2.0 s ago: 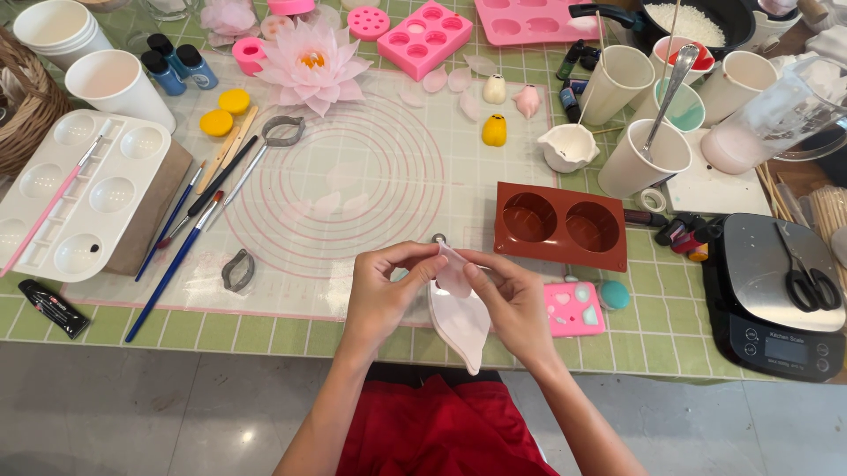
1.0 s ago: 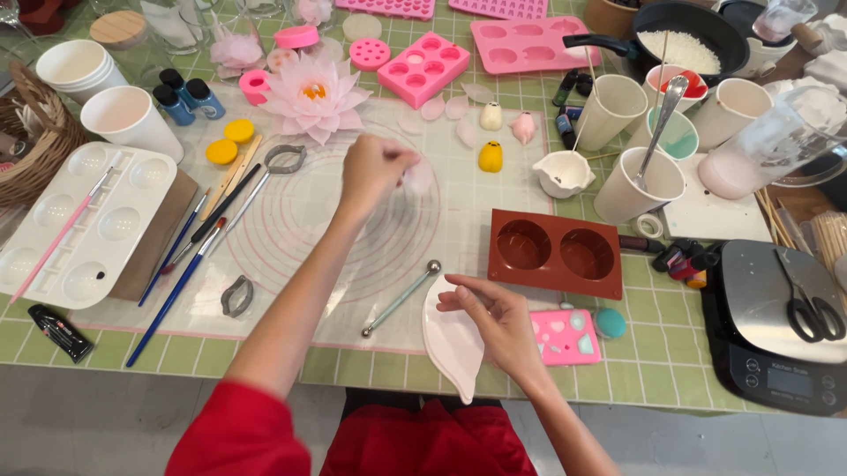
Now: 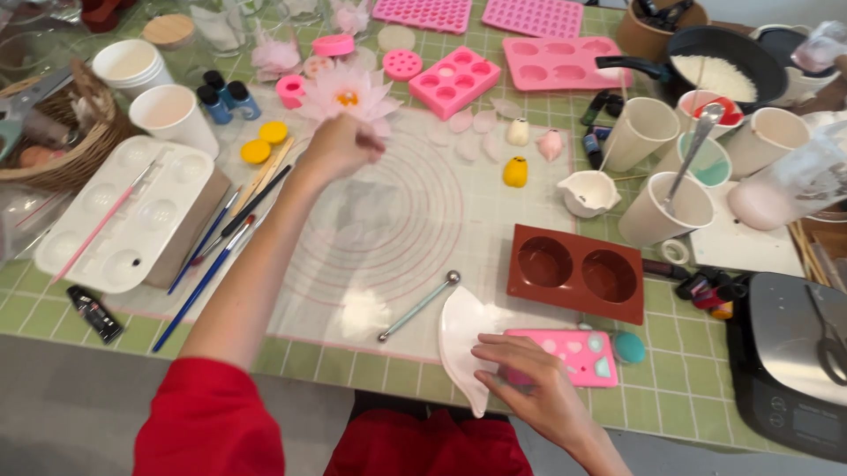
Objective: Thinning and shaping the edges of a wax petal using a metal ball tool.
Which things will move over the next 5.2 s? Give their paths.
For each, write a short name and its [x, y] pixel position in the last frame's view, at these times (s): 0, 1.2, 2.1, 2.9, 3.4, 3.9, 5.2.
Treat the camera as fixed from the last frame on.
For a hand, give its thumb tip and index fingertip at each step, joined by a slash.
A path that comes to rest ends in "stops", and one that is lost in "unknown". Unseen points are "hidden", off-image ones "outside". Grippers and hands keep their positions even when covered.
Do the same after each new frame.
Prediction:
translucent pale pink wax petal: hidden [323, 233] [443, 374] [464, 364] [463, 363] hidden hidden
left hand: [376, 158]/[379, 150] [326, 235]/[327, 228] [443, 354]/[444, 351] [473, 356]/[470, 350] [468, 355]/[469, 345] [444, 350]/[443, 343] [486, 421]/[488, 388]
right hand: [485, 377]/[479, 349] [484, 428]/[465, 379] [519, 331]/[511, 330] [515, 328]/[512, 327] [514, 337]/[511, 333] [511, 369]/[501, 356] [503, 369]/[497, 358]

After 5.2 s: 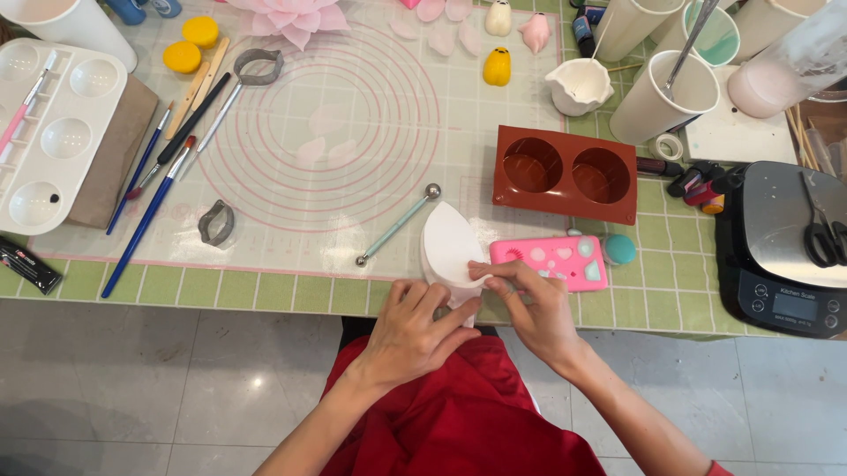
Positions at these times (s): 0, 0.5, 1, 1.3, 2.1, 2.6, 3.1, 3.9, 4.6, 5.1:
left hand: [475, 334]/[476, 302] [480, 330]/[474, 295] [475, 331]/[469, 295] [475, 335]/[472, 296] [421, 297]/[441, 281] [418, 302]/[441, 284] [466, 342]/[465, 321] [471, 319]/[469, 304] [451, 298]/[456, 302] [439, 293]/[452, 281]
right hand: [490, 281]/[483, 272] [512, 248]/[502, 247] [507, 255]/[499, 251] [507, 259]/[499, 253] [477, 317]/[476, 302] [481, 333]/[473, 307] [488, 335]/[473, 302] [487, 315]/[477, 299] [489, 307]/[473, 284] [494, 293]/[479, 279]

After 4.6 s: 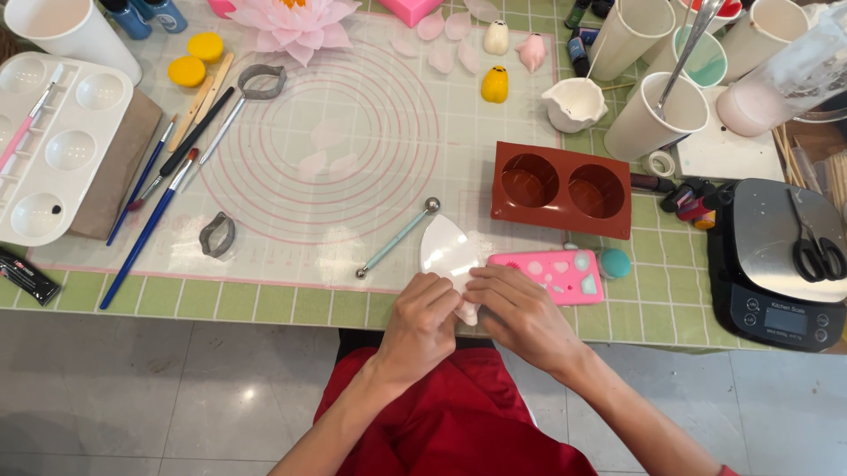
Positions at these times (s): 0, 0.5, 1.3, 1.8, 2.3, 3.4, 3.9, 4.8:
left hand: [450, 308]/[455, 312] [439, 303]/[451, 291] [433, 295]/[444, 289] [440, 291]/[445, 280] [445, 290]/[450, 288] [471, 319]/[464, 287] [437, 291]/[449, 283] [444, 287]/[452, 282]
right hand: [487, 317]/[472, 294] [492, 303]/[478, 290] [494, 290]/[473, 278] [489, 286]/[470, 275] [494, 285]/[471, 279] [483, 295]/[471, 280] stops

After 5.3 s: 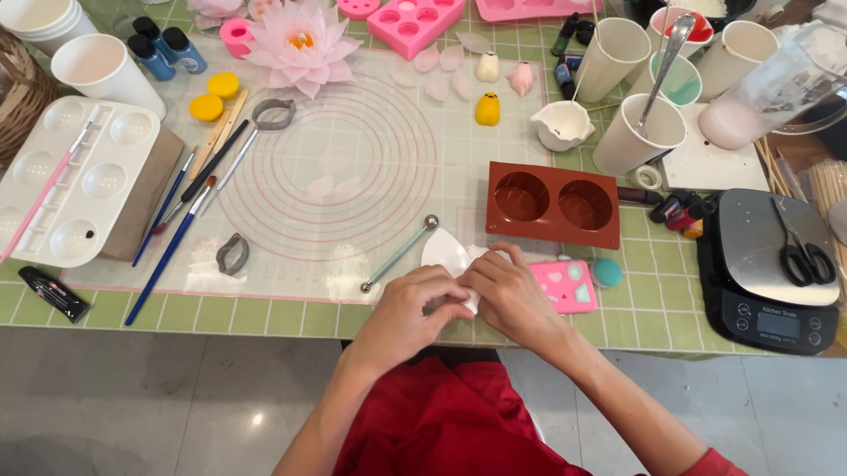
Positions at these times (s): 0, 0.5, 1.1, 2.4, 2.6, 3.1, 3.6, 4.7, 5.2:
translucent pale pink wax petal: hidden [456, 295] [446, 281] [502, 270] [505, 269] [515, 265] [514, 266] stops
metal ball tool with teal handle: [398, 254] [398, 254] [398, 254] [398, 254] [403, 251] [470, 280] [476, 286] [472, 284] [469, 289]
left hand: [468, 314]/[463, 300] [447, 272]/[443, 280] [441, 257]/[440, 264] [401, 255]/[390, 236] [401, 260]/[397, 254] [461, 292]/[457, 278] [456, 300]/[464, 289] [465, 293]/[457, 287] [462, 298]/[457, 292]
right hand: [480, 295]/[466, 285] [509, 299]/[504, 280] [472, 305]/[460, 312] [556, 228]/[475, 209] [567, 227]/[478, 208] [576, 223]/[489, 202] [590, 220]/[483, 207] [592, 228]/[489, 210] [590, 228]/[492, 209]

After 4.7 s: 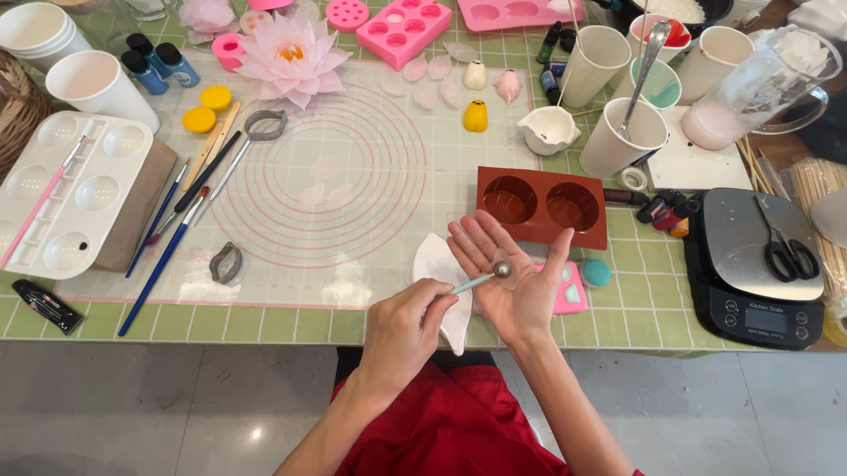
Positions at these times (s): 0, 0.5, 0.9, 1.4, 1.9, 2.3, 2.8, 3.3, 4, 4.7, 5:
translucent pale pink wax petal: [506, 271] [504, 277] [500, 272] [507, 276] [511, 277] [512, 276] [513, 271] [510, 271] [515, 273] [478, 276] [473, 266]
metal ball tool with teal handle: [462, 288] [460, 294] [456, 283] [457, 288] [472, 301] [470, 298] [474, 291] [472, 288] [451, 258] [391, 256] [391, 256]
left hand: [454, 298]/[447, 291] [452, 302]/[447, 296] [445, 291]/[443, 291] [450, 296]/[440, 297] [464, 319]/[458, 303] [464, 311]/[455, 303] [462, 299]/[457, 301] [463, 294]/[451, 301] [435, 276]/[440, 287] [476, 273]/[472, 255] [463, 258]/[456, 251]
right hand: [578, 231]/[478, 215] [576, 232]/[481, 215] [568, 233]/[480, 221] [566, 231]/[492, 216] [576, 225]/[498, 206] [575, 221]/[491, 210] [560, 221]/[482, 211] [565, 227]/[472, 224] [564, 225]/[482, 220] [538, 220]/[441, 216] [504, 242]/[450, 228]

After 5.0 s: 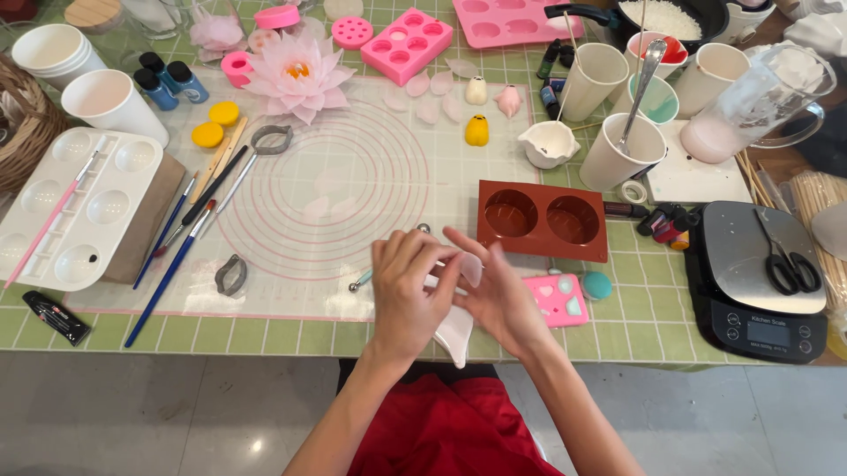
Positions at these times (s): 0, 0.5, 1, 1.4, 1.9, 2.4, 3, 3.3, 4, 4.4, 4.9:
translucent pale pink wax petal: [470, 270] [458, 266] [452, 262] [452, 261] [455, 258] [459, 264] [459, 260] [463, 261] [462, 270] [463, 279] [456, 284]
left hand: [460, 262]/[454, 256] [449, 257]/[445, 255] [453, 257]/[446, 254] [450, 258]/[447, 252] [447, 266]/[445, 249] [454, 268]/[455, 264] [455, 264]/[456, 259] [447, 264]/[450, 245] [457, 270]/[453, 268] [443, 283]/[453, 261] [445, 278]/[451, 266]
right hand: [501, 246]/[448, 234] [469, 268]/[456, 250] [461, 277]/[458, 248] [460, 276]/[461, 247] [468, 269]/[467, 241] [465, 274]/[471, 236] [467, 276]/[474, 237] [471, 272]/[481, 230] [469, 281]/[473, 240] [470, 284]/[462, 247] [460, 289]/[452, 257]

